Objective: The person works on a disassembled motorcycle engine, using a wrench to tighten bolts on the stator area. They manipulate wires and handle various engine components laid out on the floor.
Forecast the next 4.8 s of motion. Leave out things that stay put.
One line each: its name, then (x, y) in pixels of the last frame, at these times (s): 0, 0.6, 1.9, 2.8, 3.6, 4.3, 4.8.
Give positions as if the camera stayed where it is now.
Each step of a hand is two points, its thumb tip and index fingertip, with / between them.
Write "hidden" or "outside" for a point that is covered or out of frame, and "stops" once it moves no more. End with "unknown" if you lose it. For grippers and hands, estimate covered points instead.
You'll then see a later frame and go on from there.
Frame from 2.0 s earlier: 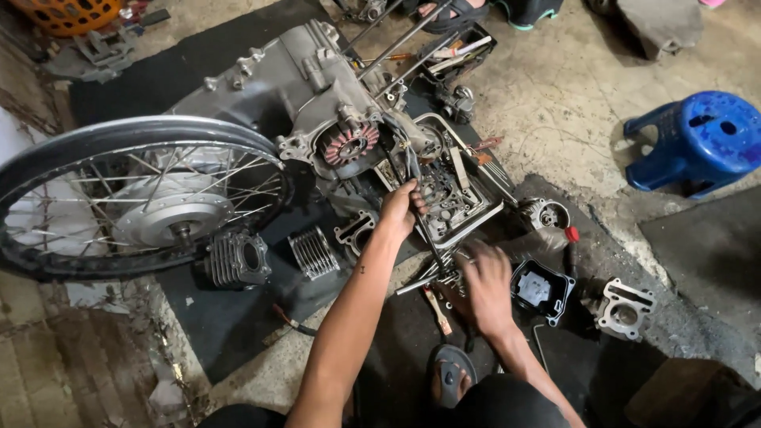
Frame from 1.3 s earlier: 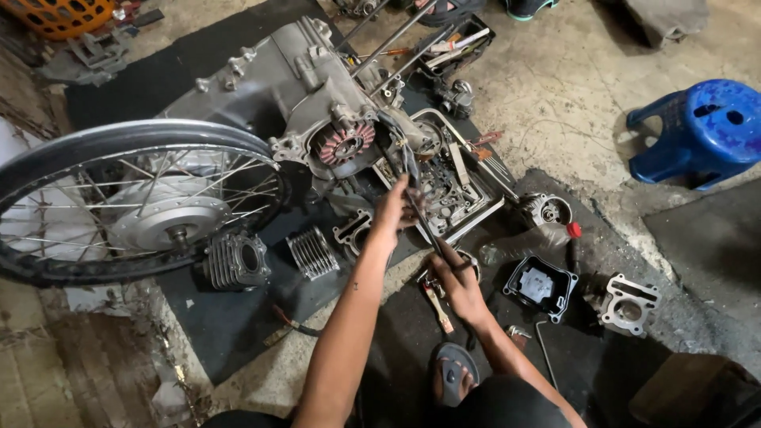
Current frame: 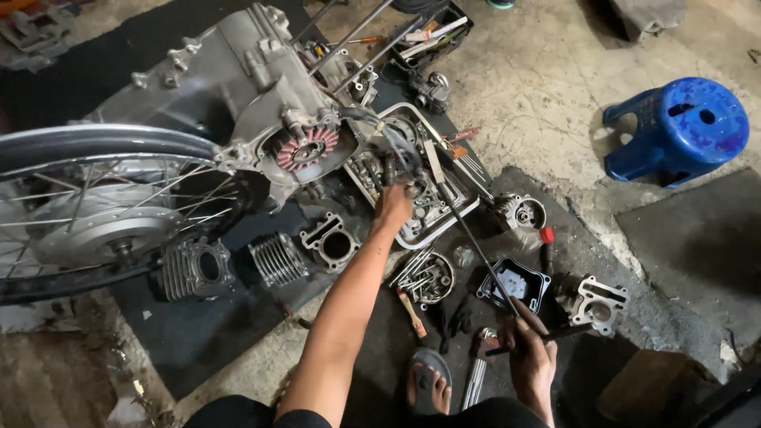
black T-handle socket wrench: (485, 264) (481, 260) (522, 289) (492, 287) (448, 275) (404, 268) (402, 262)
left hand: (408, 192)/(407, 175) (412, 201)/(398, 185) (423, 277)/(426, 273) (419, 226)/(422, 224) (375, 209)/(378, 205) (296, 179)/(306, 167) (306, 185)/(315, 172)
right hand: (522, 327)/(511, 302) (519, 320)/(508, 298) (562, 347)/(550, 325) (549, 350)/(535, 328) (510, 331)/(492, 309) (466, 333)/(451, 299) (473, 330)/(454, 298)

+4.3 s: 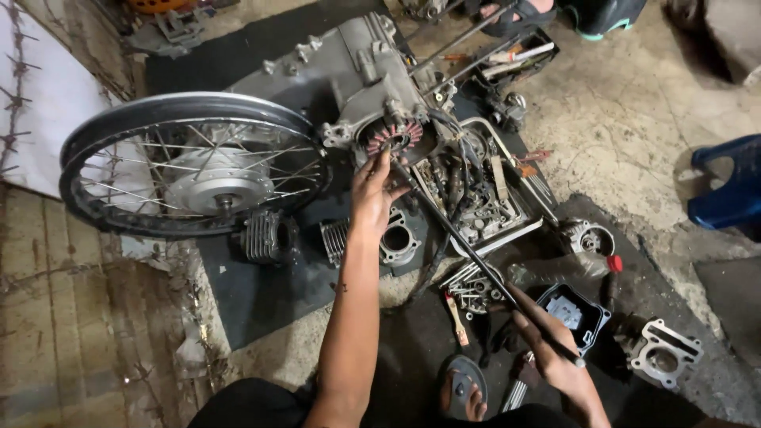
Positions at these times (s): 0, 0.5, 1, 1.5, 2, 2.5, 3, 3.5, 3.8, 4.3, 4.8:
black T-handle socket wrench: (468, 251) (467, 245) (460, 246) (512, 275) (576, 297) (576, 292) (585, 298) (576, 311) (558, 313) (558, 309) (566, 311)
left hand: (385, 157)/(393, 149) (394, 162)/(401, 154) (381, 160)/(388, 159) (431, 187)/(436, 194) (482, 285)/(488, 285) (487, 298)/(491, 295) (470, 302)/(468, 296) (467, 291)/(475, 289) (468, 291)/(466, 292) (469, 297)/(462, 298) (475, 290)/(477, 288)
right hand: (519, 322)/(508, 289) (527, 321)/(511, 291) (506, 308)/(495, 274) (568, 340)/(552, 314) (618, 368)/(606, 340) (617, 367)/(606, 339) (611, 369)/(601, 340) (603, 378)/(593, 347) stops

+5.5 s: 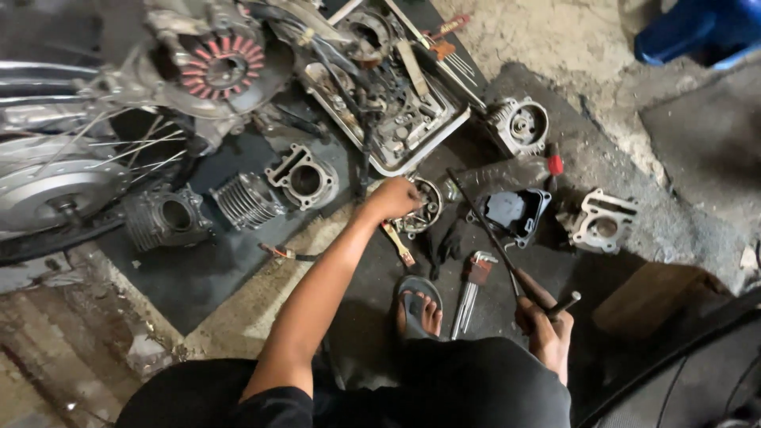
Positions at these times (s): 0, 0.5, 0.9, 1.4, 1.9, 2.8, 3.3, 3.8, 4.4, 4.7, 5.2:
black T-handle socket wrench: (493, 241) (428, 212) (420, 205) (406, 206) (311, 211) (244, 210) (242, 219) (223, 217) (199, 207) (205, 207) (247, 198)
left hand: (416, 206)/(416, 200) (305, 185)/(311, 172) (278, 153)/(293, 145) (270, 152)/(279, 134) (178, 134)/(201, 115) (136, 85)/(153, 70) (140, 91)/(171, 69) (142, 92)/(162, 70) (155, 171)/(198, 201) (186, 161)/(213, 197) (203, 157)/(217, 193)
right hand: (526, 308)/(518, 276) (515, 251)/(505, 242) (537, 261)/(533, 252) (483, 260)/(475, 237) (402, 280)/(401, 246) (273, 290)/(259, 249) (261, 302)/(242, 261) (254, 302)/(221, 264) (262, 255)/(251, 231) (291, 281)/(295, 255) (344, 284)/(353, 239)

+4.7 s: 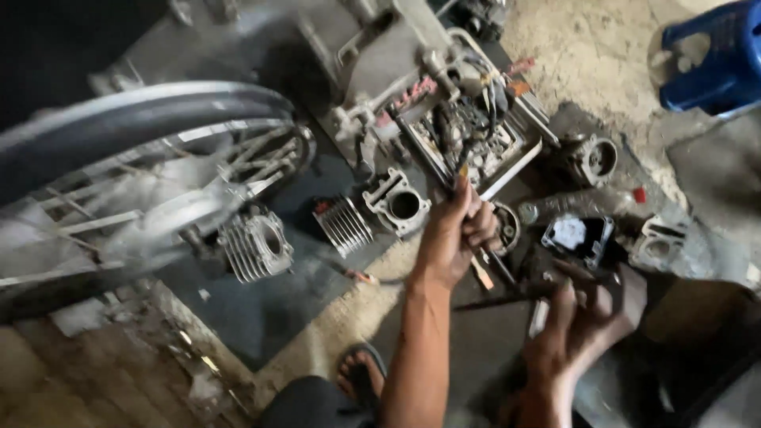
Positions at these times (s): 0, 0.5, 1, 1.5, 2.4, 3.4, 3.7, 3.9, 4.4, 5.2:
black T-handle socket wrench: (468, 226) (463, 220) (439, 228) (449, 236) (444, 235) (446, 253) (431, 236) (437, 244) stops
left hand: (461, 185)/(470, 217) (467, 182)/(466, 214) (438, 180)/(434, 210) (437, 176)/(434, 203) (429, 159)/(419, 180) (450, 206)/(440, 230) (430, 185)/(423, 196) (429, 179)/(415, 199) (432, 178)/(423, 198) (418, 164)/(410, 182)
right hand: (561, 291)/(560, 268) (535, 299)/(543, 257) (495, 322)/(500, 262) (508, 320)/(514, 268) (511, 335)/(525, 271) (476, 314)/(485, 293) (558, 307)/(522, 322) (483, 325)/(513, 306) (494, 304)/(474, 333) (527, 297)/(505, 342)

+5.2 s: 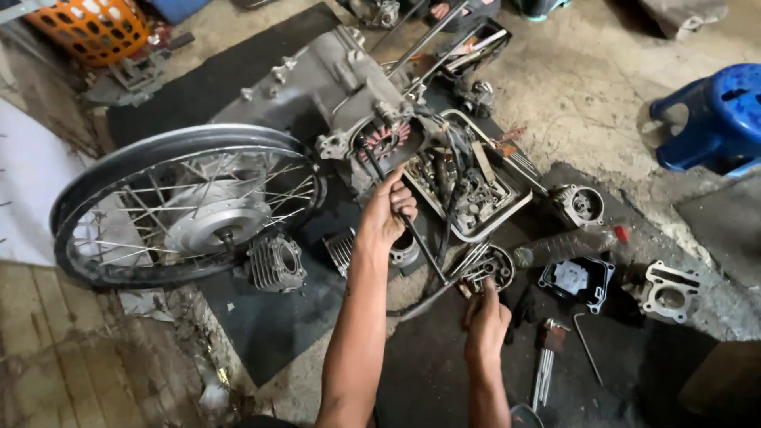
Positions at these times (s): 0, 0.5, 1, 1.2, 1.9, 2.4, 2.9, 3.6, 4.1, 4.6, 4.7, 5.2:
black T-handle socket wrench: (411, 228) (415, 230) (415, 231) (417, 231) (414, 235) (427, 236) (549, 241) (616, 281) (612, 281) (602, 275) (599, 275) (595, 273)
left hand: (397, 169)/(393, 185) (394, 161)/(382, 187) (389, 160)/(382, 183) (393, 160)/(382, 185) (388, 161)/(383, 183) (395, 168)/(399, 186) (587, 232)/(563, 234) (490, 291)/(485, 290) (494, 285)/(485, 289) (504, 282)/(493, 281) (503, 281)/(492, 283) (486, 254)/(486, 252)
right hand: (495, 282)/(476, 322) (444, 293)/(456, 269) (435, 298)/(457, 278) (433, 277)/(443, 283) (438, 290)/(449, 257) (442, 283)/(448, 267) (562, 305)/(548, 285) (620, 330)/(617, 313) (616, 326)/(611, 311) (606, 321)/(603, 305) (603, 320)/(599, 305) (600, 318)/(598, 305)

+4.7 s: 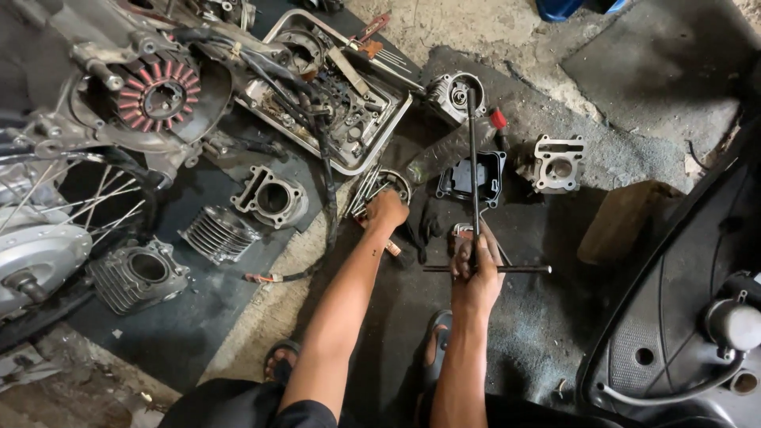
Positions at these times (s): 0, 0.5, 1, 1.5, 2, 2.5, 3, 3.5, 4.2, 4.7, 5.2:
black T-handle socket wrench: (474, 188) (471, 185) (469, 184) (462, 182) (448, 199) (369, 224) (331, 249) (330, 252) (327, 243) (285, 175) (274, 156)
left hand: (401, 205)/(394, 209) (373, 185)/(374, 180) (381, 208)/(379, 200) (385, 210)/(386, 200) (381, 186)/(376, 183) (302, 194)/(303, 191) (220, 204)/(238, 192) (219, 187)/(235, 184) (216, 165)/(242, 162) (188, 98)/(197, 98) (174, 87)/(181, 74)
right hand: (483, 239)/(481, 220) (481, 236)/(481, 219) (480, 233)/(477, 216) (473, 232)/(472, 216) (463, 246)/(458, 227) (407, 263)/(393, 244) (370, 281)/(358, 266) (375, 282)/(362, 269) (373, 277)/(360, 261) (335, 231)/(323, 215) (317, 196)/(304, 180)

